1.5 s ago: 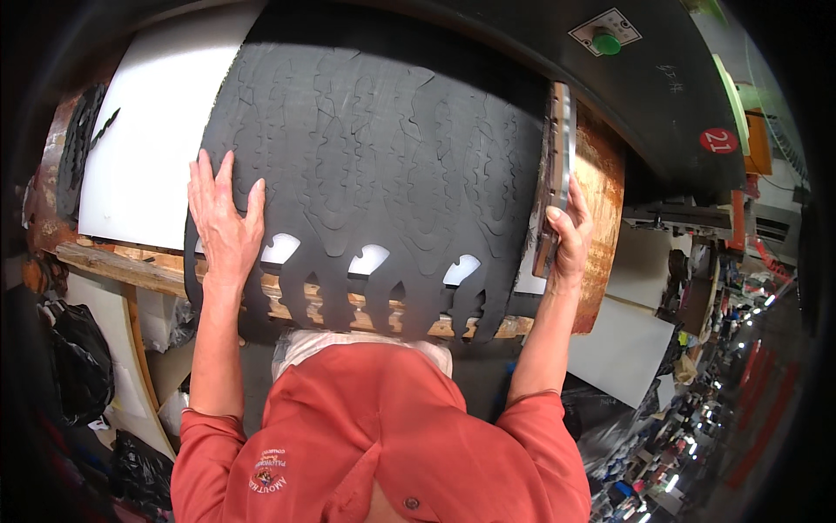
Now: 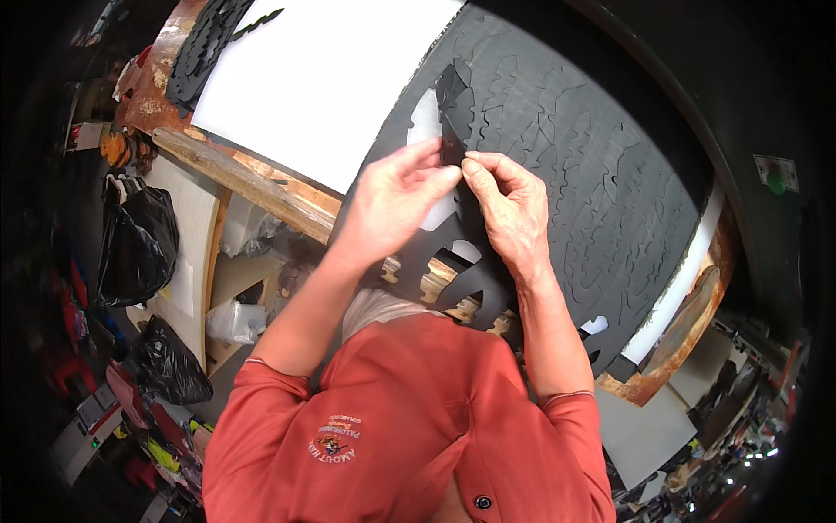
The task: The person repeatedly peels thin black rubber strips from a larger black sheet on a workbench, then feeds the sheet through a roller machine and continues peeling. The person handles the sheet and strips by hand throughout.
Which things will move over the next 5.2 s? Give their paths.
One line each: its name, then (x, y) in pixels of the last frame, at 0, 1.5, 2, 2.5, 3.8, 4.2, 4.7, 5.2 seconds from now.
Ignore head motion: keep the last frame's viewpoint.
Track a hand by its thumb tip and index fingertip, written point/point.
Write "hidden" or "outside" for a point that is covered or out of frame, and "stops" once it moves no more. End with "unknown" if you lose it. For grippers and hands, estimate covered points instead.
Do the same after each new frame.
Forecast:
large black rubber sheet: (549, 163) (549, 163) (549, 163) (549, 163) (529, 191) stops
bunch of black rubber cutouts: (453, 118) (512, 116) (638, 147) (698, 221) (523, 197) (544, 193) (545, 204) (551, 200)
thin notched black rubber strip: hidden (408, 135) (363, 130) (323, 112) (324, 102) stops
left hand: (450, 167)/(441, 139) (389, 140)/(408, 136) (345, 127)/(369, 117) (304, 124)/(297, 100) (471, 225)/(478, 219) (452, 217)/(462, 207) (510, 249)/(516, 221) (527, 279)/(525, 234)
right hand: (468, 167)/(463, 160) (540, 137)/(530, 149) (680, 180)/(666, 178) (704, 252)/(692, 252) (488, 251)/(505, 257) (548, 237)/(541, 245) (542, 252)/(539, 247) (540, 251)/(536, 239)

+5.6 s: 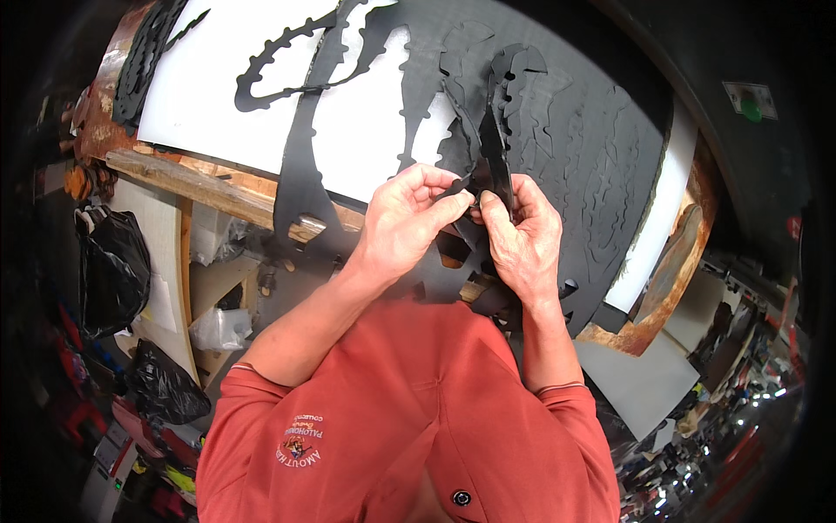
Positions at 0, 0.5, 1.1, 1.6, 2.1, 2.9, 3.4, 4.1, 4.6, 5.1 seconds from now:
large black rubber sheet: (464, 137) (464, 137) (464, 137) (464, 137) (464, 137) (464, 137) (525, 153) (523, 139) stops
bunch of black rubber cutouts: (496, 137) (571, 125) (483, 126) (678, 167) (692, 197) (570, 183) (539, 178) (574, 191) (608, 173) (574, 179)
thin notched black rubber strip: (460, 177) (430, 170) (445, 164) (338, 149) (412, 168) stops
left hand: (463, 199)/(459, 181) (418, 173)/(418, 163) (430, 177)/(446, 171) (317, 120)/(325, 113) (473, 211)/(493, 180) (497, 229)/(486, 212) (521, 218)/(519, 231) (540, 251)/(528, 221) (525, 227)/(529, 209) (515, 205)/(519, 200)
right hand: (483, 196)/(482, 190) (565, 182)/(568, 173) (456, 181)/(485, 158) (686, 197)/(674, 195) (697, 217)/(689, 209) (561, 243)/(569, 229) (525, 237)/(542, 228) (563, 233)/(554, 228) (593, 231)/(601, 218) (566, 220)/(567, 221)

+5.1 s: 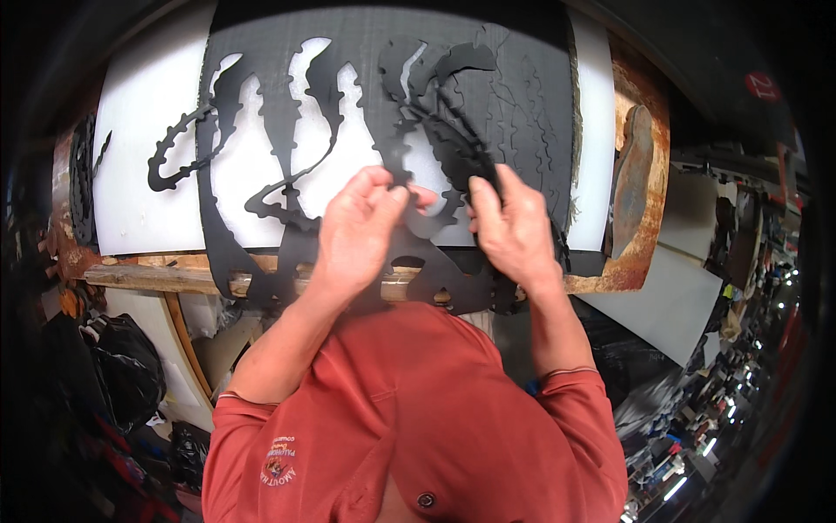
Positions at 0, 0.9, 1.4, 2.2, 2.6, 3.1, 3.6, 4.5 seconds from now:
large black rubber sheet: (381, 118) (381, 118) (385, 134) (387, 138) (383, 125) stops
bunch of black rubber cutouts: (464, 137) (529, 151) (517, 126) (522, 125) (536, 117) (583, 119) (585, 112) (520, 104)
left hand: (401, 192)/(407, 185) (459, 232)/(455, 197) (504, 198)/(478, 187) (508, 169)/(508, 168) (502, 184)/(496, 158) (520, 165)/(485, 134) (531, 156)/(520, 157) (519, 162)/(520, 166)
right hand: (469, 182)/(478, 183) (541, 203)/(554, 179) (528, 188)/(540, 169) (520, 178)/(539, 160) (546, 165)/(547, 166) (586, 155)/(579, 149) (592, 153)/(580, 155) (530, 177)/(543, 150)

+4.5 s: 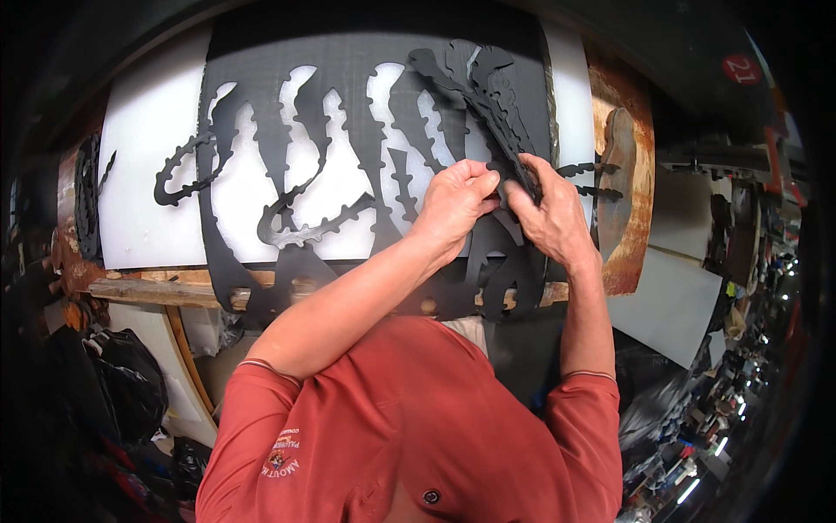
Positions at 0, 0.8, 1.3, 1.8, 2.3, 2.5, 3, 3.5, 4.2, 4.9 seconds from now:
large black rubber sheet: (366, 144) (366, 144) (403, 127) (379, 123) stops
bunch of black rubber cutouts: (496, 118) (638, 140) (695, 167) (720, 196) (424, 172) (402, 190) (385, 249) (371, 261) (44, 209) (89, 195)
left hand: (498, 174)/(499, 178) (482, 171)/(481, 167) (468, 164)/(468, 167) (467, 176)/(458, 160) (439, 225)/(461, 227) (408, 235)/(426, 232) (377, 269)/(401, 259) (383, 317)/(392, 293) (57, 218)/(58, 205) (83, 214)/(89, 210)
right hand: (510, 187)/(523, 161) (657, 149)/(652, 160) (717, 148)/(710, 156) (726, 194)/(720, 202) (425, 248)/(436, 234) (411, 291)/(417, 238) (455, 288)/(441, 286) (421, 325)/(436, 313) (267, 202)/(275, 192) (303, 186)/(308, 180)

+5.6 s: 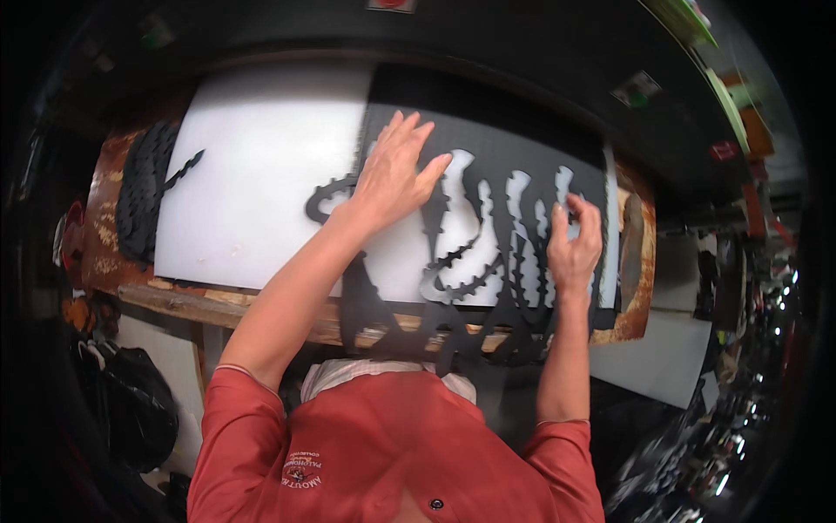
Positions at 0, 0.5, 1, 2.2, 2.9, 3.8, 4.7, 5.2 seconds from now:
large black rubber sheet: (477, 196) (468, 206) (445, 242) stops
metal cutting die: (631, 248) (631, 248) (628, 239) (515, 206) (416, 174) (411, 186) stops
sliding wooden table with white board: (359, 203) (359, 203) (359, 203) (359, 203) (359, 203) (380, 227) (364, 218) (362, 253)
left hand: (443, 162)/(424, 123) (416, 235)/(409, 183) (358, 215)/(355, 173) (357, 208)/(345, 177) (357, 200)/(346, 173) (398, 286)/(393, 292) (395, 264)/(387, 270) (396, 334)/(388, 339)
right hand: (556, 213)/(569, 199) (547, 282)/(570, 264) (612, 268)/(634, 260) (546, 281)/(539, 214) (449, 249)/(428, 188) (611, 208)/(613, 214) (521, 264)/(528, 269) (539, 301)/(541, 302)

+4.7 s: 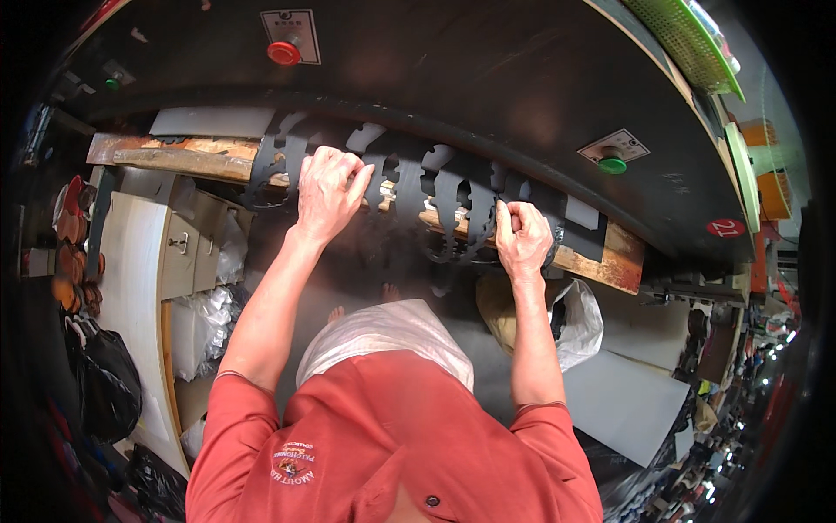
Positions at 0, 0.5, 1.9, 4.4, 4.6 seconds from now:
metal cutting die: (405, 146) (405, 146) (516, 219) hidden hidden
sliding wooden table with white board: (353, 157) (341, 181) (314, 255) (417, 242) (425, 227)
left hand: (368, 169)/(358, 172) (352, 244)/(342, 246) (304, 248)/(293, 215) (390, 271)/(389, 265) (383, 267)/(380, 263)
right hand: (500, 206)/(507, 213) (515, 238)/(518, 241) (481, 332)/(509, 259) (484, 282)/(483, 282) (476, 286)/(477, 284)

